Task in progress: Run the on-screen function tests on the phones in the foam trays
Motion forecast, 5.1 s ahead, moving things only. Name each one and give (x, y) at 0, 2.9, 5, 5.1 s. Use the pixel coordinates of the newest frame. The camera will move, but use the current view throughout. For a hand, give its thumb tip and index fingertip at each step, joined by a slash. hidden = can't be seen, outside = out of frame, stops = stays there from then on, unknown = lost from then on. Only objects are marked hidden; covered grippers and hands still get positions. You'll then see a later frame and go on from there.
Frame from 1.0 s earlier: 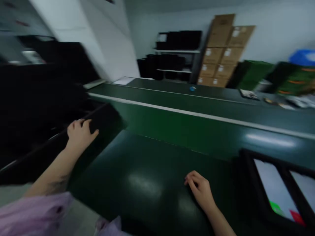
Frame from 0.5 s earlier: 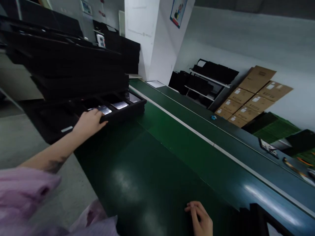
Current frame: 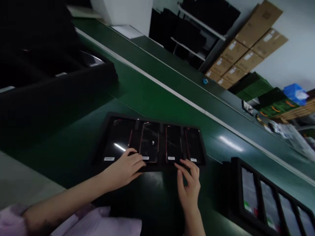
black foam tray holding four phones: (155, 144) (166, 157) hidden (176, 154)
right hand: (180, 169)/(172, 164) (208, 163)/(209, 161) (173, 166)/(167, 161) (175, 164)/(169, 159)

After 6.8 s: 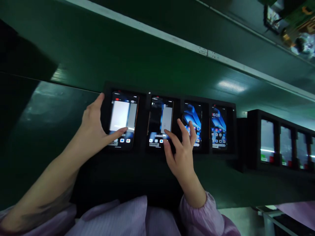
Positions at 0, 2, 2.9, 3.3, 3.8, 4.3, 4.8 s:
left hand: (129, 130)/(101, 95) (176, 140)/(179, 139) (178, 151)/(186, 148) (178, 152)/(186, 146) (187, 136)/(191, 132) (188, 135)/(189, 131) (190, 136)/(192, 130)
right hand: (166, 139)/(163, 130) (220, 155)/(213, 158) (226, 154)/(216, 151) (221, 154)/(214, 155) (213, 150)/(210, 141) (216, 149)/(213, 142) (214, 148)/(213, 140)

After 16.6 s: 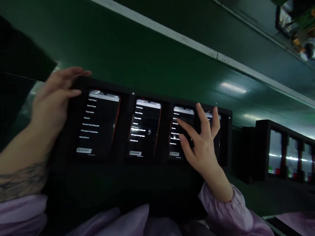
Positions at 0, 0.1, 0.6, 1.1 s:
left hand: (84, 95)/(81, 68) (84, 96)/(81, 69) (91, 97)/(90, 72) unknown
right hand: (178, 133)/(175, 121) (169, 132)/(166, 119) (155, 135)/(153, 119) (142, 157)/(140, 147)

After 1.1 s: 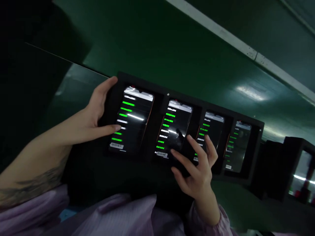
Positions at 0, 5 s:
right hand: (173, 163)/(171, 152) (214, 132)/(216, 125)

